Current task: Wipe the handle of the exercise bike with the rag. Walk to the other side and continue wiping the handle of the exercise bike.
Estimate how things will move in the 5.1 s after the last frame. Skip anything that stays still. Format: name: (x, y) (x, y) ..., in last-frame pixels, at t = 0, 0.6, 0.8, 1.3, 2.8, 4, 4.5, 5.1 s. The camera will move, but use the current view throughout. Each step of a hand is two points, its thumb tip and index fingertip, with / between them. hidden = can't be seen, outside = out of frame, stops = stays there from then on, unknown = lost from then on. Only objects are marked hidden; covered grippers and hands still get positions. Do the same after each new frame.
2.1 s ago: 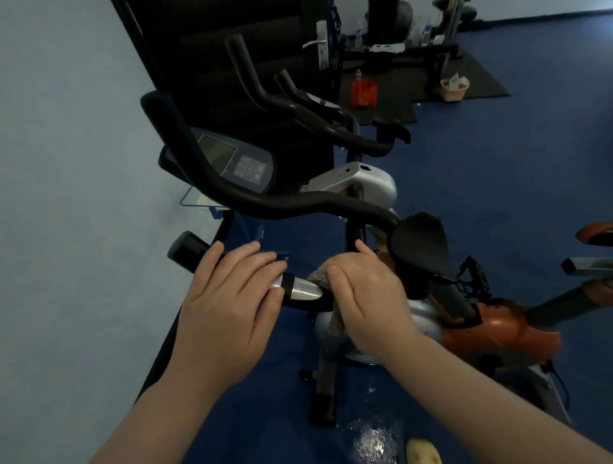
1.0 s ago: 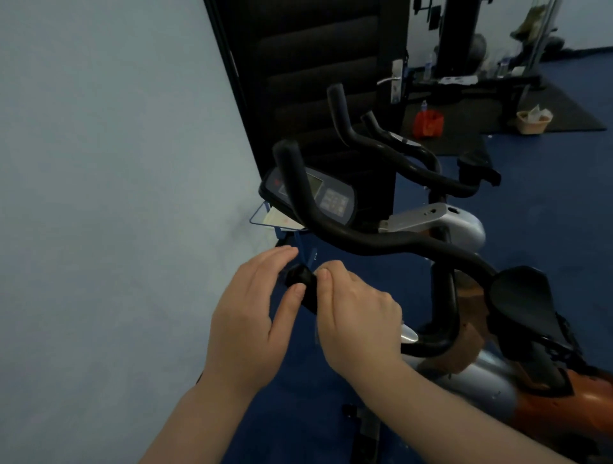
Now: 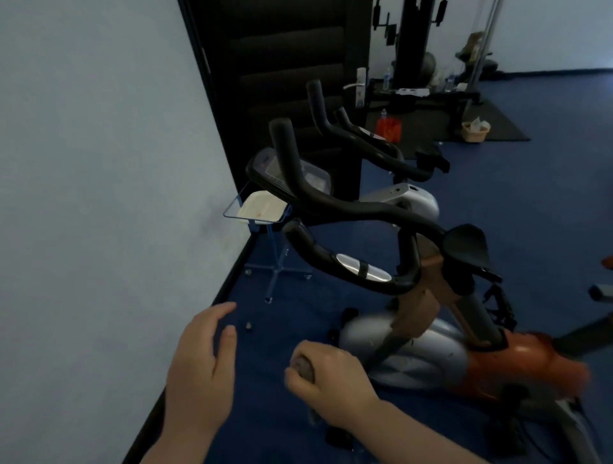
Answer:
gray rag: (304, 370) (504, 418) (577, 435) outside outside outside outside (532, 166)
left hand: (231, 322)/(238, 302) (427, 362)/(434, 356) (511, 377)/(514, 374) outside outside outside (610, 183)/(602, 185) (540, 186)/(532, 190)
right hand: (287, 368)/(296, 368) (471, 404)/(470, 413) (549, 413)/(552, 416) outside outside outside outside (521, 161)/(521, 164)

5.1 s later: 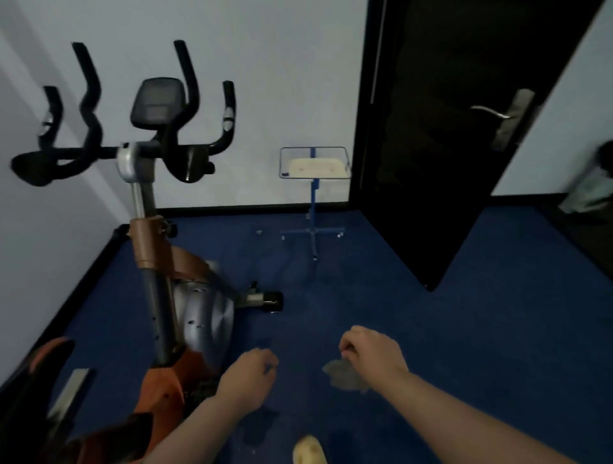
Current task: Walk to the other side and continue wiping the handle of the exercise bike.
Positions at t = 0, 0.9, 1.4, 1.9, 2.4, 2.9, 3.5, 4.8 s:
gray rag: (346, 374) (255, 183) (173, 119) (179, 160) (179, 156) (178, 166) (187, 163) (191, 169)
left hand: (273, 365)/(279, 361) (229, 228)/(233, 227) (181, 194)/(181, 188) (165, 184)/(166, 176) (167, 159)/(170, 153) (152, 154)/(170, 156) (154, 149)/(169, 143) (158, 155)/(167, 148)
right hand: (343, 345)/(340, 348) (254, 169)/(251, 165) (176, 129)/(173, 132) (179, 149)/(171, 139) (181, 170)/(179, 142) (175, 168)/(177, 146) (183, 142)/(175, 147) (191, 141)/(198, 152)

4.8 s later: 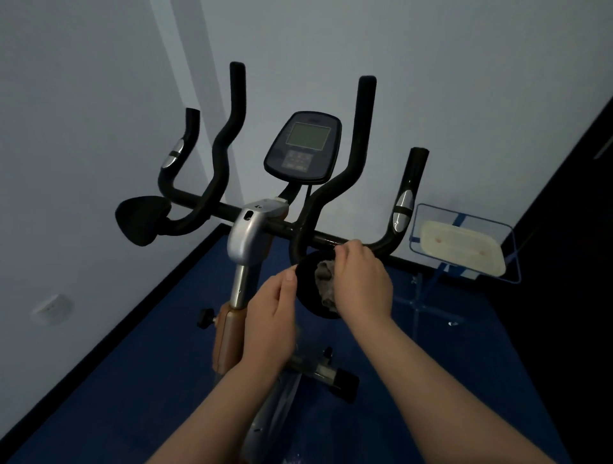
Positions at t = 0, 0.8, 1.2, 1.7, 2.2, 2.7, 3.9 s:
gray rag: (327, 284) (339, 305) (326, 252) (311, 282) (356, 259) (318, 263) (318, 237)
left hand: (290, 273)/(306, 263) (288, 269)/(306, 262) (279, 271)/(303, 267) (267, 287)/(301, 287) (282, 275)/(309, 276) (289, 272)/(308, 273) (309, 242)/(314, 238)
right hand: (341, 243)/(343, 255) (357, 286)/(362, 269) (328, 222)/(317, 218) (282, 258)/(301, 270) (292, 272)/(287, 258) (311, 286)/(324, 245) (319, 226)/(322, 241)

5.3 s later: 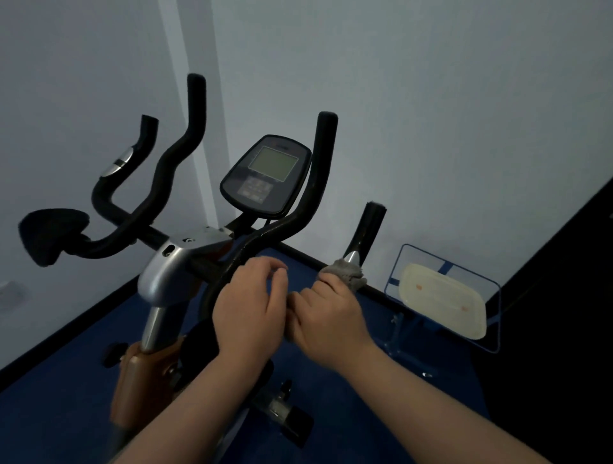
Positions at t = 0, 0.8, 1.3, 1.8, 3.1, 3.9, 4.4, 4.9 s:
gray rag: (341, 276) (356, 247) (351, 207) (357, 206) (364, 234) (361, 246) (342, 279) (341, 277)
left hand: (279, 269)/(286, 268) (289, 273)/(294, 280) (290, 273)/(293, 281) (293, 271)/(296, 280) (291, 273)/(295, 287) (293, 274)/(296, 285) (257, 302)/(264, 293) (212, 305)/(214, 291)
right hand: (291, 298)/(301, 309) (342, 232)/(358, 233) (367, 183)/(362, 209) (384, 185)/(366, 206) (359, 246)/(374, 237) (369, 251)/(365, 245) (293, 310)/(300, 299) (282, 316)/(312, 318)

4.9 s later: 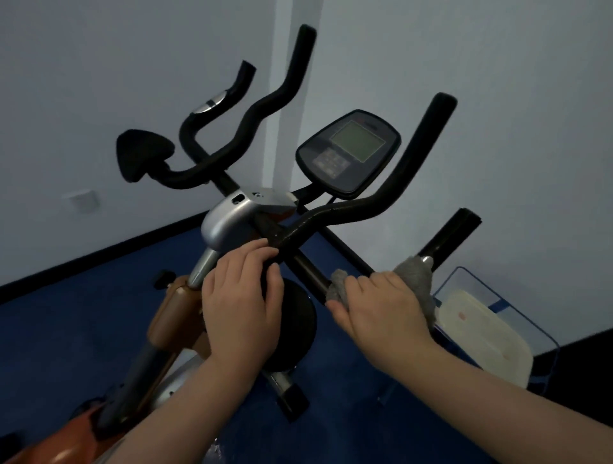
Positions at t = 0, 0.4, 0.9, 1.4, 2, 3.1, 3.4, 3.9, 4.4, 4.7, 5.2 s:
gray rag: (407, 279) (404, 280) (310, 250) (337, 286) (301, 220) (256, 255) (255, 260) (304, 239) (309, 213) (285, 226) (329, 223)
left hand: (271, 265)/(275, 252) (263, 262)/(266, 250) (260, 261)/(262, 253) (264, 264)/(266, 252) (268, 268)/(240, 247) (277, 272)/(253, 278) (270, 270)/(247, 271) (277, 226)/(280, 220) (267, 234)/(285, 226) (278, 232)/(291, 228) (322, 212)/(330, 197)
right hand: (332, 298)/(361, 310) (329, 288)/(313, 266) (294, 256)/(301, 253) (338, 272)/(314, 261) (312, 201)/(299, 171) (250, 269)/(235, 253) (265, 263)/(246, 257) (297, 215)/(299, 213) (305, 203)/(310, 187) (281, 229)/(282, 212) (326, 203)/(331, 199)

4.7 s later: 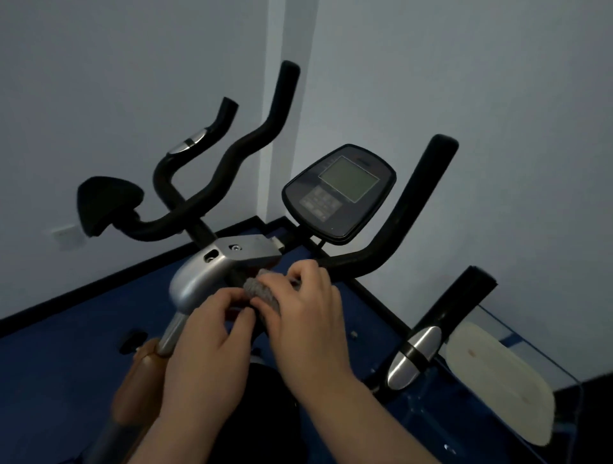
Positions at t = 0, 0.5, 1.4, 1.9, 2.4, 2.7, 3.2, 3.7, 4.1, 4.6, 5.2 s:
gray rag: (262, 292) (315, 285) (383, 269) (408, 226) (400, 251) (400, 252) (444, 184) (487, 168) (431, 183) (403, 218) (345, 278)
left hand: (252, 302)/(267, 298) (305, 277)/(315, 255) (356, 256)/(368, 239) (380, 244)/(388, 224) (361, 253)/(368, 239) (363, 253)/(368, 238) (391, 237)/(391, 219) (383, 243)/(395, 230) (380, 263)/(388, 232) (358, 271)/(368, 243) (300, 306)/(310, 264)
right hand: (257, 298)/(260, 274) (310, 262)/(317, 255) (364, 250)/(364, 238) (409, 222)/(407, 216) (378, 251)/(380, 228) (381, 241)/(394, 227) (452, 156)/(449, 159) (525, 126)/(519, 121) (461, 156)/(452, 141) (437, 205)/(429, 192) (382, 271)/(362, 265)

